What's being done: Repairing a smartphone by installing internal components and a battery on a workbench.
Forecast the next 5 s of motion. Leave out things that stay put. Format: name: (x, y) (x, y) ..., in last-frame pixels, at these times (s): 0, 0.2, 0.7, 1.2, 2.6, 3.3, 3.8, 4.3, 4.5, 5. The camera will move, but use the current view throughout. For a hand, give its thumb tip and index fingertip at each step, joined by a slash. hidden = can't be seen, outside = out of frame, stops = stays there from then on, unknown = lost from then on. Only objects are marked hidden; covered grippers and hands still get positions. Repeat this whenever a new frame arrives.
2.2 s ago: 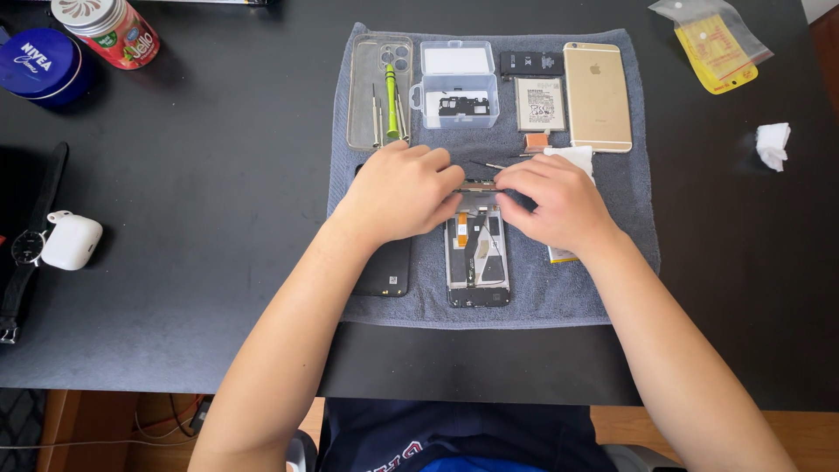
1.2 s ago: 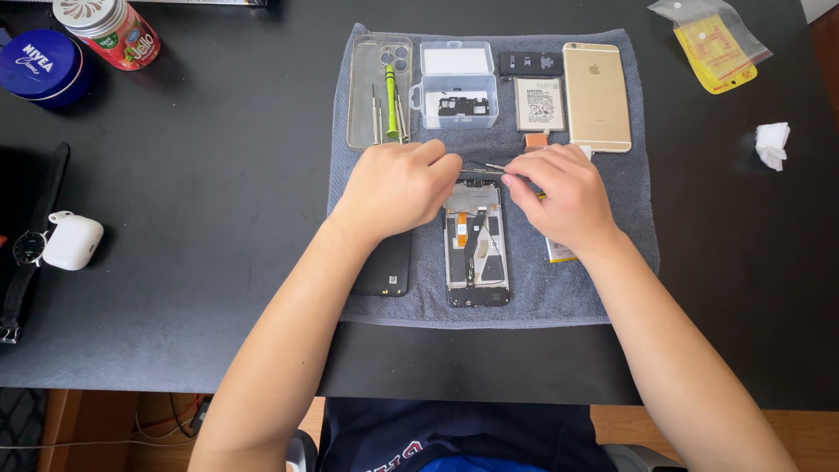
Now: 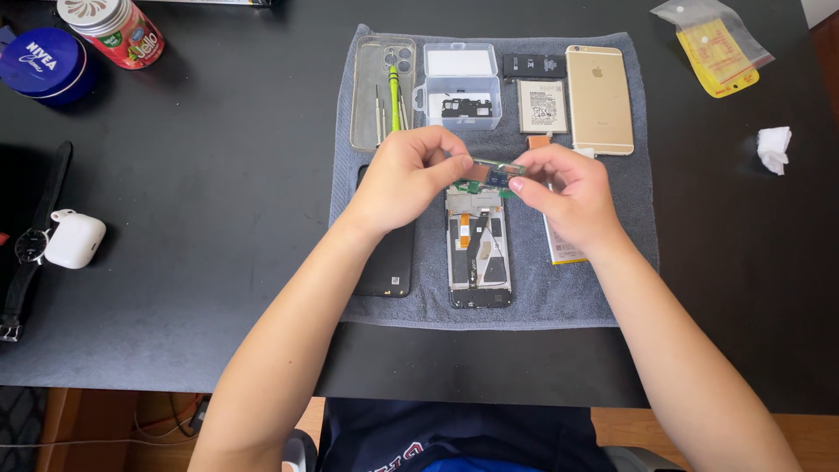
green circuit board with copper shield: (488, 177) (491, 177) (471, 137) (455, 106) stops
opened smartphone chassis: (478, 245) (478, 245) (478, 245) (478, 245) (476, 243) (494, 255) (479, 262) (480, 264) (480, 264) (479, 243)
thin silver precision screwdriver: (504, 171) (504, 171) (504, 171) (504, 171) (504, 171) (504, 171) (504, 171) (507, 172) (508, 175) (537, 159)
left hand: (463, 163)/(469, 163) (466, 172)/(474, 170) (410, 132)/(404, 143) (410, 134)/(401, 147) (433, 215)/(444, 210) (443, 249)/(446, 249) (428, 273)/(429, 269) (467, 269)/(474, 239) (474, 290)/(491, 235) (485, 279)/(485, 217)
right hand: (513, 182)/(515, 173) (513, 185)/(517, 175) (516, 131)/(510, 130) (493, 115)/(486, 105) (555, 189)/(545, 185) (540, 215)/(546, 193) (547, 212)/(555, 195) (525, 186)/(526, 174) (530, 186)/(531, 180) (554, 168)/(554, 162)

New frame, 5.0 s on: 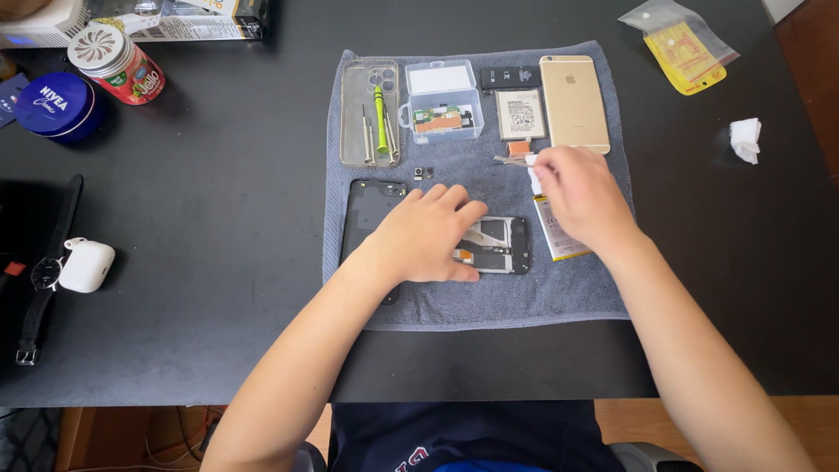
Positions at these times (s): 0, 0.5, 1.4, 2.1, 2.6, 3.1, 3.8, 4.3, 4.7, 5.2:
thin silver precision screwdriver: (518, 163) (510, 185) (522, 196) stops
left hand: (478, 280)/(474, 221) (466, 187)/(469, 177) (501, 220)/(501, 226) (489, 286)/(486, 213) (486, 276)/(479, 218) stops
right hand: (538, 171)/(537, 165) (542, 176)/(532, 176) (532, 189)/(552, 173) (530, 190)/(541, 171) (532, 188)/(539, 172) (528, 187)/(538, 171) stops

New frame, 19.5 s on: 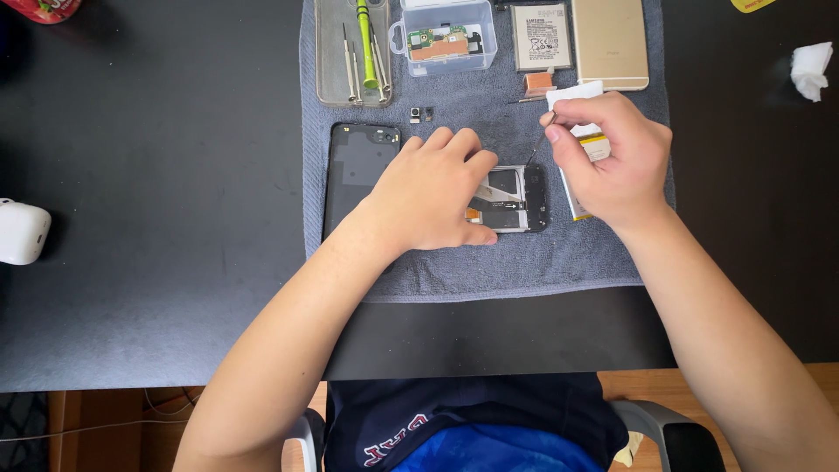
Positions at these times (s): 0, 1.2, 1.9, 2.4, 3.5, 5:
thin silver precision screwdriver: (544, 134) (542, 135) (543, 135) (544, 134) (542, 136) (560, 116)
left hand: (493, 240)/(486, 170) (495, 242)/(485, 170) (493, 242)/(483, 171) (494, 242)/(485, 170) (494, 242)/(485, 170) (507, 168)/(516, 163)

